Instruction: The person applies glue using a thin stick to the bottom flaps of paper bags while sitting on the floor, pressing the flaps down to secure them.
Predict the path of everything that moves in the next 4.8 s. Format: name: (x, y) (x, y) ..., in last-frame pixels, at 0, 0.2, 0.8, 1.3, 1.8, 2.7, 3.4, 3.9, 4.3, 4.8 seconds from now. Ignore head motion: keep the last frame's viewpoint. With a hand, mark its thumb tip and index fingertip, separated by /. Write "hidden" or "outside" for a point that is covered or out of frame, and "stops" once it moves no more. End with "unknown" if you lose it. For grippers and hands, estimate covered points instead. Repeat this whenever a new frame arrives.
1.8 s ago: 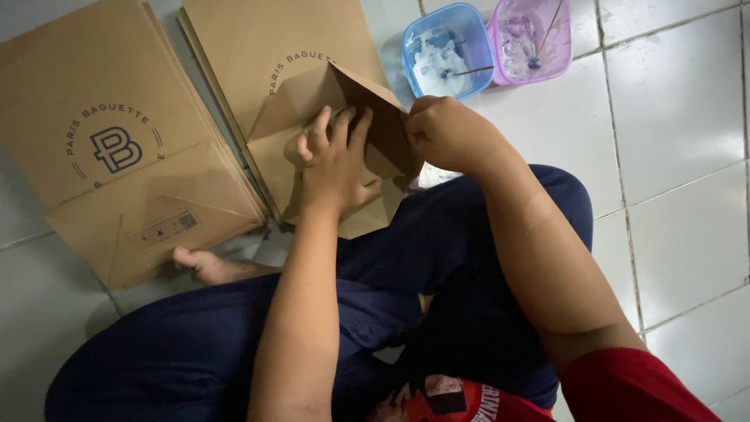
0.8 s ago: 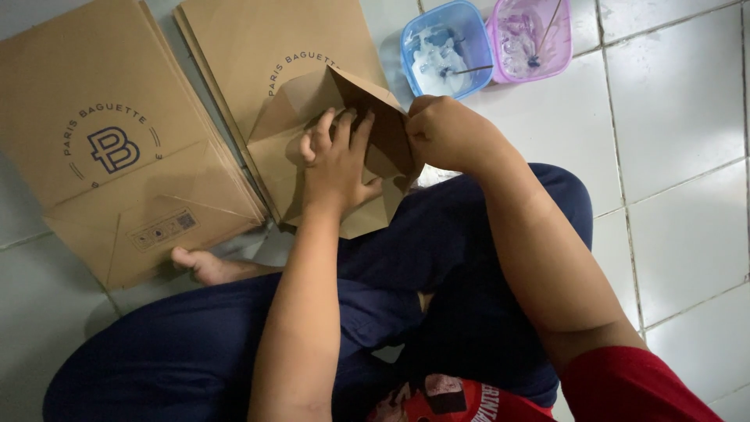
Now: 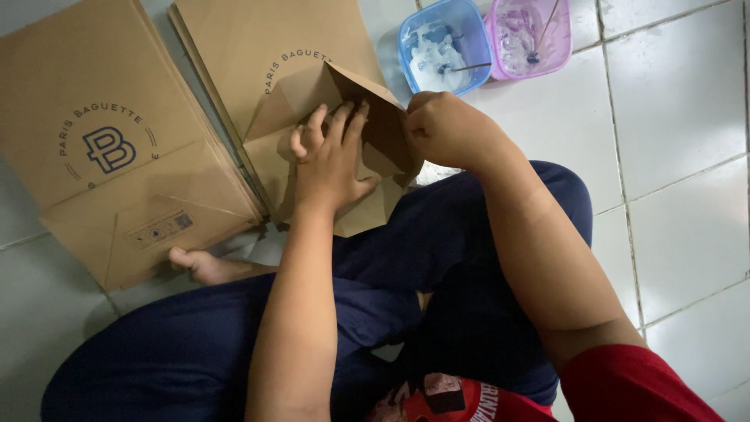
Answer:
left hand: (374, 184)/(364, 106) (373, 185)/(364, 109) (372, 184)/(363, 111) (373, 182)/(365, 134) (366, 176)/(366, 141) (351, 149)/(356, 122) (368, 190)/(364, 112) stops

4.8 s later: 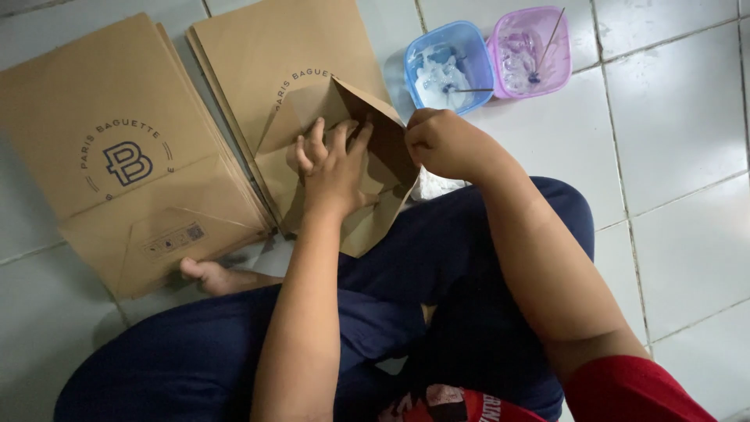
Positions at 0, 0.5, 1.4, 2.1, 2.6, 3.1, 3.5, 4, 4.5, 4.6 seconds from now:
brown paper bag with open bottom flaps: (311, 117) (311, 117) (310, 120) (310, 120) (319, 108) (319, 99) (317, 103) (316, 106) (334, 117) (334, 117)
thin glue stick: (470, 90) (470, 90) (470, 90) (469, 93) (469, 94) (456, 58) (444, 59) (440, 65) (447, 69) (451, 69)
left hand: (373, 202)/(368, 129) (367, 202)/(363, 119) (368, 203)/(368, 130) (366, 205)/(368, 136) (371, 158)/(368, 124) (364, 128)/(361, 103) (358, 130)/(358, 105) (346, 132)/(349, 106) (268, 134)/(271, 82) (242, 152)/(239, 93)
right hand: (416, 153)/(417, 165) (420, 150)/(416, 163) (418, 149)/(416, 167) (440, 125)/(426, 138) (477, 99)/(488, 89) (456, 52)/(456, 51) (456, 45)/(451, 51) (450, 51)/(445, 58) (462, 49)/(455, 60) (472, 47)/(463, 58)

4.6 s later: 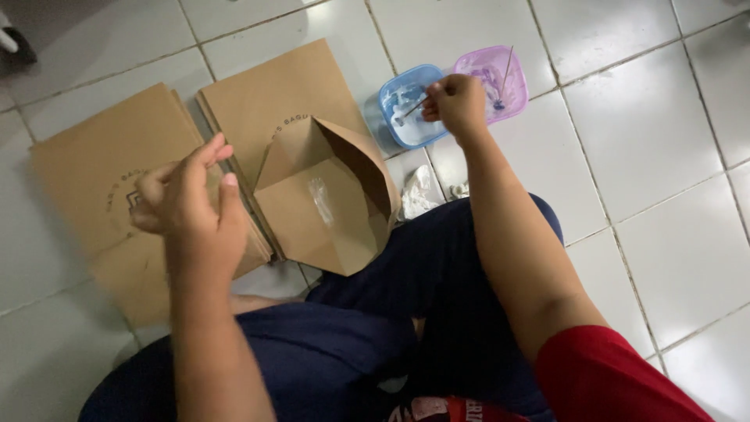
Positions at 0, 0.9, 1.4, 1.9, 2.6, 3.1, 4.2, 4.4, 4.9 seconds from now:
brown paper bag with open bottom flaps: (302, 156) (291, 157) (294, 156) (296, 154) (292, 157) (288, 161) stops
thin glue stick: (418, 105) (442, 89) (418, 92) (430, 84) (352, 181) (357, 176) (355, 165) (363, 190) (358, 166)
left hand: (227, 187)/(222, 141) (276, 208)/(289, 191) (282, 208)/(293, 194) (280, 210)/(291, 188) (283, 222)/(290, 202) (281, 225)/(290, 203) (274, 230)/(284, 205) (277, 228)/(287, 203) (284, 227)/(293, 206)
right hand: (432, 86)/(425, 96) (459, 71)/(455, 81) (419, 85)/(420, 85) (435, 73)/(438, 78) (342, 180)/(347, 173) (349, 180)/(356, 174) (351, 168)/(357, 169) (356, 189)/(363, 187) (354, 169)/(356, 166)

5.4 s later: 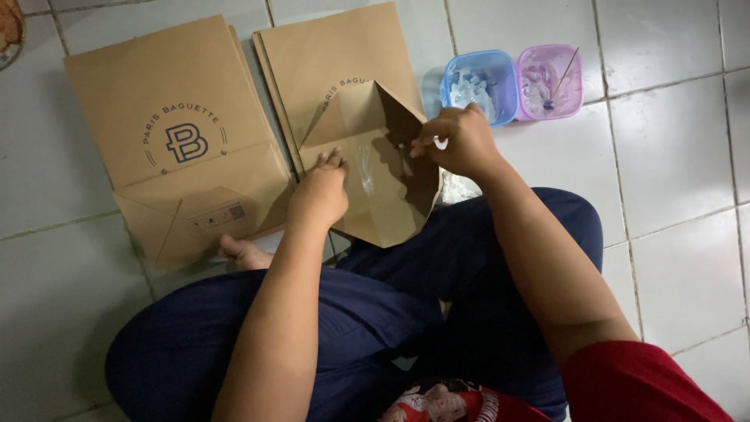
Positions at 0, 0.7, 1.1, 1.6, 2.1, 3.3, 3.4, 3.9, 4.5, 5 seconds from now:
thin glue stick: (418, 145) (425, 165) (503, 67) (488, 84) (479, 81) (425, 153) (426, 169) (425, 156) (428, 165) (429, 163)
right hand: (413, 148)/(424, 145) (419, 164)/(428, 159) (520, 57)/(541, 70) (492, 71)/(511, 77) (506, 52)/(524, 61) (420, 151)/(429, 149) (419, 167)/(428, 162) (420, 157)/(428, 154) (420, 161)/(427, 157) (417, 163)/(425, 159)

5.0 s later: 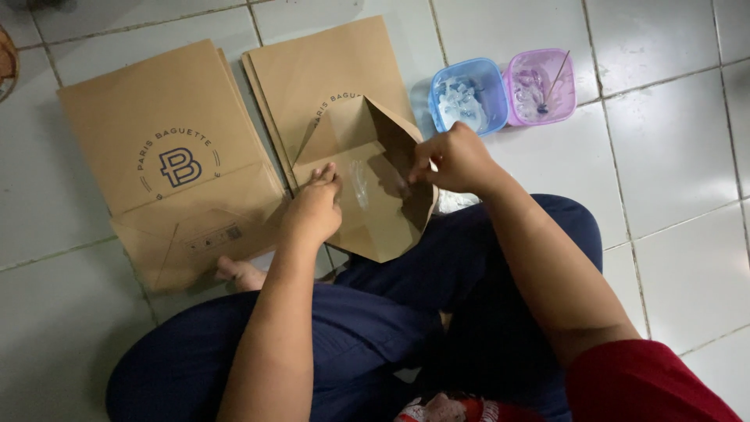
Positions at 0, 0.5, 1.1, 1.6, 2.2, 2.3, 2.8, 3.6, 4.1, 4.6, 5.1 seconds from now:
thin glue stick: (422, 175) (425, 163) (494, 99) (492, 103) (492, 103) (492, 103) (492, 103) (495, 104) (475, 81) (467, 92) (464, 92)
left hand: (334, 202)/(339, 182) (336, 199)/(339, 182) (338, 197)/(342, 175) (325, 182)/(332, 162) (350, 168)/(334, 136) (348, 167)/(334, 134) (328, 164)/(317, 138) (308, 182)/(299, 216) (291, 189)/(301, 174) (286, 190)/(302, 142) (287, 183)/(304, 145)
right hand: (409, 177)/(416, 173) (409, 168)/(419, 162) (502, 90)/(518, 94) (419, 146)/(415, 132) (366, 170)/(365, 117) (366, 169)/(365, 116) (391, 140)/(396, 95) (510, 95)/(519, 95) (506, 60)/(516, 68) (487, 81)/(488, 83) (496, 81)/(483, 80)

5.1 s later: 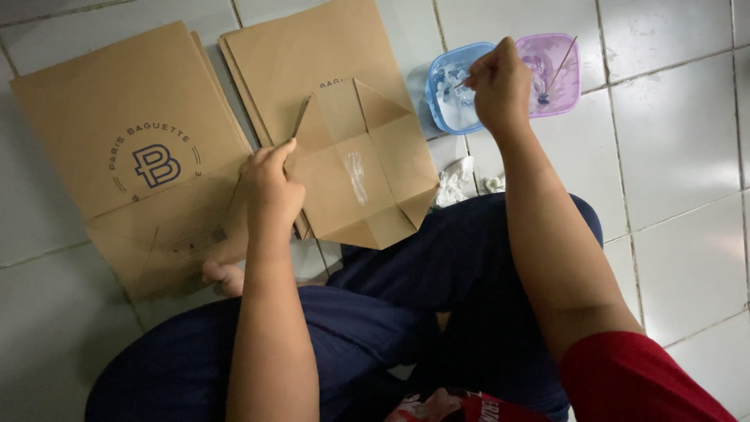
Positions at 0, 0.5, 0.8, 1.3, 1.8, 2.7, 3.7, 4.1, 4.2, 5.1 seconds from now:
thin glue stick: (462, 83) (384, 106) (313, 148) (310, 130) (296, 146) (304, 121) (301, 137) (310, 109) (306, 123) (299, 144)
left hand: (274, 182)/(291, 141) (278, 178)/(287, 143) (278, 173)/(288, 149) (278, 170)/(283, 153) (282, 182)/(280, 168) (281, 189)/(269, 171) (289, 187)/(277, 175) stops
right hand: (496, 70)/(482, 70) (421, 81)/(433, 86) (320, 154)/(323, 153) (322, 136)/(318, 139) (305, 131)/(316, 134) (308, 123)/(325, 129) (316, 125)/(328, 129) (324, 106)/(337, 113) (321, 114)/(334, 120) (311, 134)/(323, 137)

